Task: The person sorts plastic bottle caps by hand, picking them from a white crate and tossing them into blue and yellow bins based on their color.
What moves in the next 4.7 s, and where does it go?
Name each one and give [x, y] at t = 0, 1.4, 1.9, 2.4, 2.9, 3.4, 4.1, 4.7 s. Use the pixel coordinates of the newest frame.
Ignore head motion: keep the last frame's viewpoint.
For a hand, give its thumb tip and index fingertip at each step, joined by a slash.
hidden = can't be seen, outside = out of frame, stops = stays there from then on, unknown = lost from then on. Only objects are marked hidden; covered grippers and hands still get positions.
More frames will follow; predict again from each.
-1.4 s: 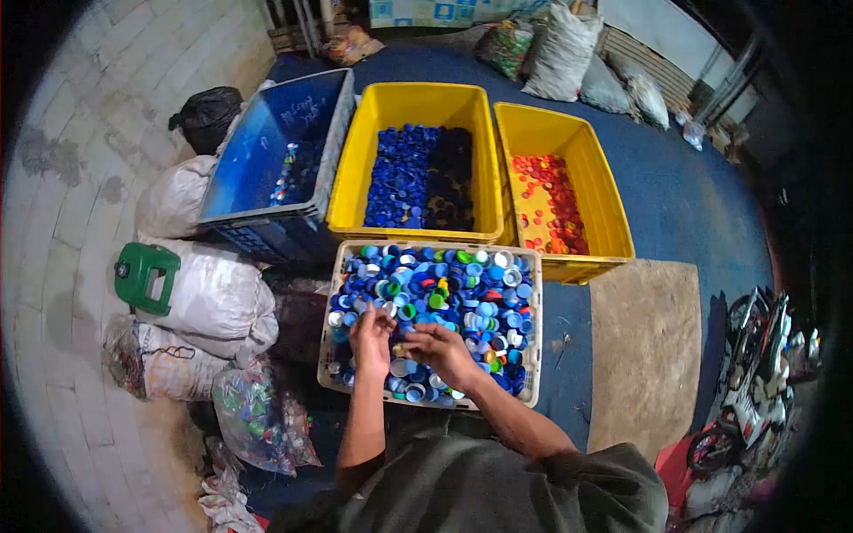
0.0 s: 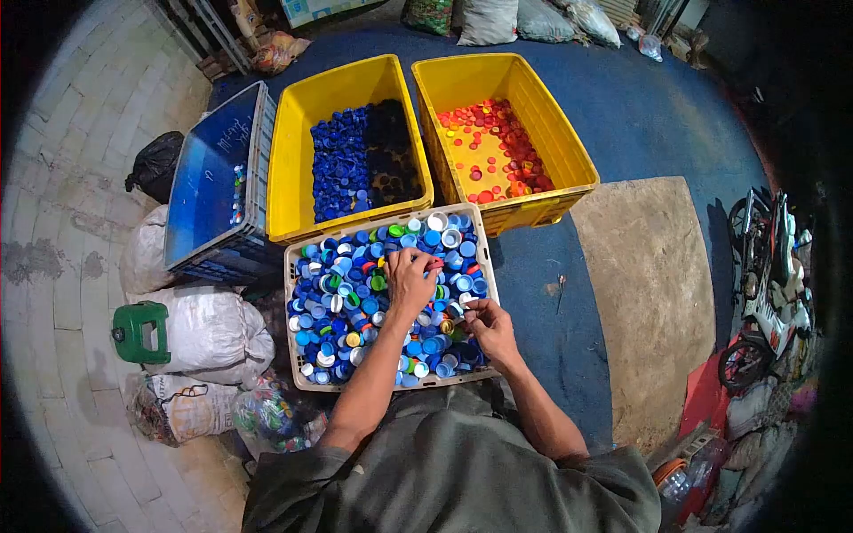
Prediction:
handful of dark blue caps: hidden hidden [357, 319] [354, 311] [350, 303] [347, 296] [349, 312] [362, 304]
left hand: [440, 272]/[432, 261] [357, 284]/[361, 280] [350, 295]/[357, 298] [386, 264]/[378, 262] [388, 259]/[380, 257] [347, 281]/[341, 274] [341, 300]/[348, 292] [350, 293]/[363, 285]
right hand: [469, 315]/[467, 308] [435, 273]/[437, 261] [423, 272]/[426, 255] [439, 300]/[451, 282] [462, 310]/[455, 304] [435, 319]/[437, 311] [418, 339]/[418, 316] [416, 334]/[424, 312]

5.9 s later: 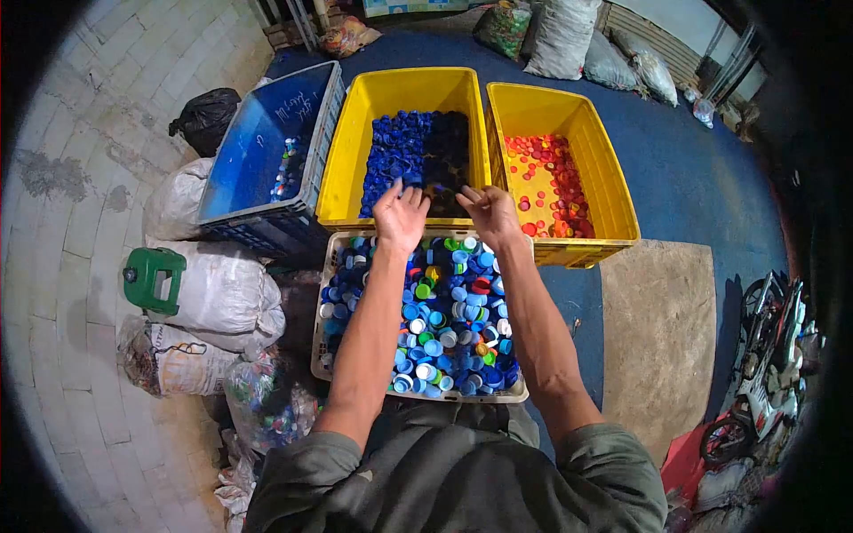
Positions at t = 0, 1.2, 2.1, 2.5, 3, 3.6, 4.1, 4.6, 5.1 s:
handful of red caps: hidden hidden [432, 302] [402, 332] [402, 351] [409, 352] [412, 309] [415, 271] [408, 282]
handful of red caps: hidden hidden hidden hidden hidden hidden [478, 308] [493, 347] [494, 348]
left hand: [397, 182]/[403, 179] [491, 293]/[469, 284] [432, 310]/[429, 294] [389, 314]/[400, 320] [401, 325]/[400, 330] [411, 326]/[409, 330] [424, 313]/[419, 312] [413, 277]/[411, 267] [417, 279]/[409, 270]
right hand: [479, 195]/[478, 190] [532, 346]/[536, 324] [505, 331]/[509, 320] [465, 296]/[474, 283] [462, 283]/[471, 280] [458, 282]/[473, 280] [484, 307]/[477, 303] [499, 334]/[493, 337] [499, 333]/[496, 339]

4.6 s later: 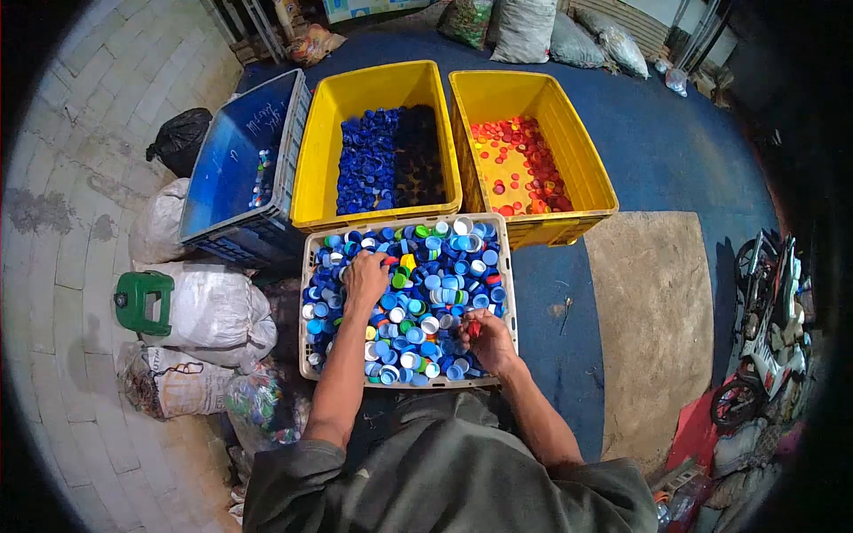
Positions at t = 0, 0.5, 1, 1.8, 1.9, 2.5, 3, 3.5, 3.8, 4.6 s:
handful of red caps: [389, 261] [381, 272] [372, 284] [419, 326] [420, 326] [427, 328] [431, 329] [444, 324] [468, 302] [537, 187]
handful of red caps: [473, 328] [473, 328] hidden hidden hidden [487, 281] [489, 281] [503, 274] [536, 293] [551, 194]
left hand: [387, 267]/[385, 257] [391, 269]/[383, 261] [365, 263]/[375, 258] [417, 302]/[427, 301] [418, 302]/[428, 300] [424, 304]/[434, 302] [428, 304]/[438, 304] [445, 303]/[452, 297] [464, 283]/[476, 276] [517, 170]/[525, 177]
right hand: [478, 313]/[472, 317] [476, 311]/[474, 318] [484, 312]/[489, 317] [485, 289]/[500, 281] [485, 287]/[499, 281] [494, 290]/[498, 280] [491, 284]/[497, 279] [510, 278]/[512, 277] [542, 288]/[532, 276] [565, 196]/[557, 190]

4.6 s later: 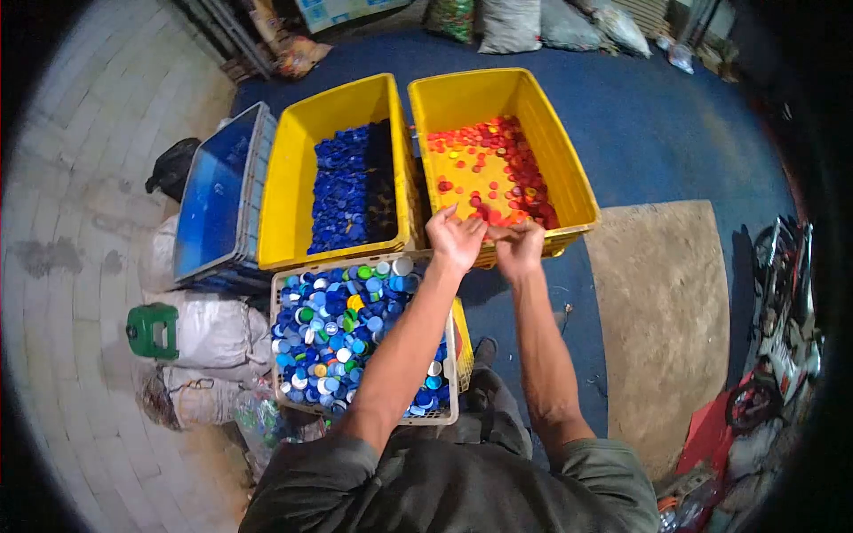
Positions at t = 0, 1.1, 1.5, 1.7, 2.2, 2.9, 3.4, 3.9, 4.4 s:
left hand: [451, 204]/[469, 205] [365, 345]/[371, 349] [363, 352]/[368, 355] [364, 347]/[365, 346] [410, 330]/[402, 321] [417, 329]/[414, 309] [373, 339]/[367, 319] [384, 346]/[378, 343] [408, 343]/[409, 318]
right hand: [516, 224]/[507, 216] [399, 297]/[411, 287] [396, 302]/[409, 285] [409, 319]/[419, 305] [438, 347]/[445, 334] [444, 355]/[449, 341] [426, 337]/[444, 324] [416, 326]/[436, 321] [478, 377]/[464, 367]

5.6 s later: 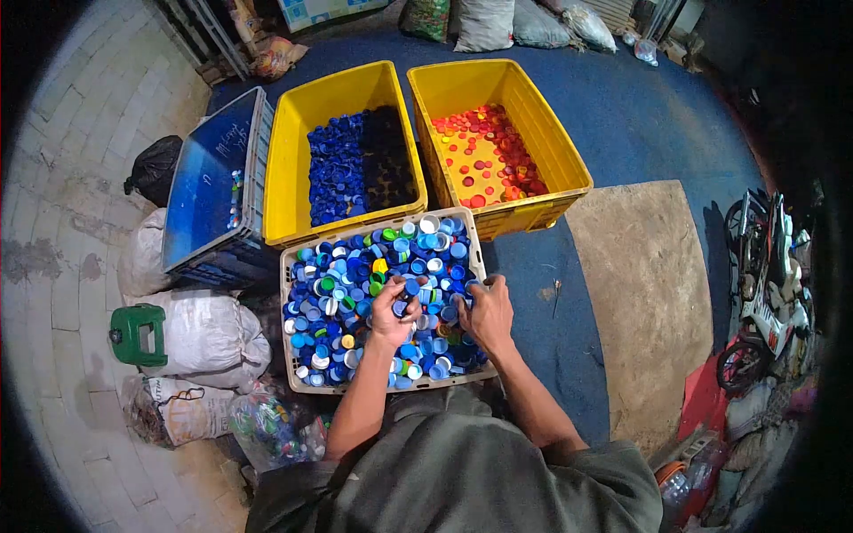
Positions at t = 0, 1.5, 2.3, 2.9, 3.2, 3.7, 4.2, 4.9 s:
handful of blue caps: [405, 297] [415, 306] [335, 174] hidden hidden hidden hidden hidden
handful of blue caps: hidden [475, 306] [357, 164] hidden hidden hidden hidden hidden
handful of white and blue caps: hidden hidden hidden hidden hidden [419, 223] [383, 302] [408, 264]
left hand: [400, 282]/[404, 282] [414, 299]/[420, 276] [317, 178]/[339, 172] [411, 236]/[399, 231] [445, 232]/[417, 220] [433, 228]/[412, 217] [388, 292]/[384, 284] [410, 266]/[404, 269]
right hand: [461, 299]/[472, 290] [495, 314]/[474, 285] [381, 169]/[378, 163] [493, 272]/[492, 257] [481, 296]/[478, 285] [478, 293]/[475, 283] [432, 253]/[438, 231] [461, 264]/[456, 252]

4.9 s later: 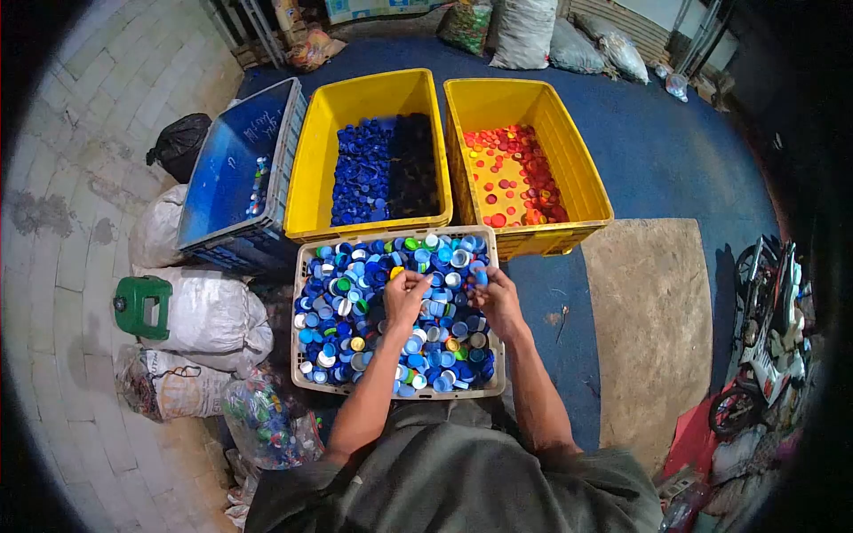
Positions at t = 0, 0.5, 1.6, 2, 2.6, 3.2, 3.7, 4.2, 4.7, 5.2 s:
handful of white and blue caps: [427, 276] [446, 254] [419, 316] [432, 317] [425, 320] [362, 320] [249, 231] hidden hidden hidden
handful of pale blue and white caps: [480, 276] [492, 323] hidden hidden [460, 259] [389, 297] [259, 222] hidden hidden hidden
left hand: [429, 278]/[423, 281] [450, 264]/[446, 243] [409, 293]/[420, 290] [419, 298]/[431, 294] [409, 303]/[421, 299] [337, 312]/[355, 303] [222, 232]/[241, 219] [249, 285]/[259, 277] [367, 303]/[363, 308] [407, 284]/[399, 261]
right hand: [480, 283]/[476, 270] [497, 321]/[488, 307] [468, 273]/[467, 244] [471, 273]/[466, 250] [460, 272]/[466, 247] [389, 303]/[389, 289] [259, 222]/[254, 224] [305, 275]/[303, 260] [436, 344]/[432, 326] [463, 332]/[464, 319]

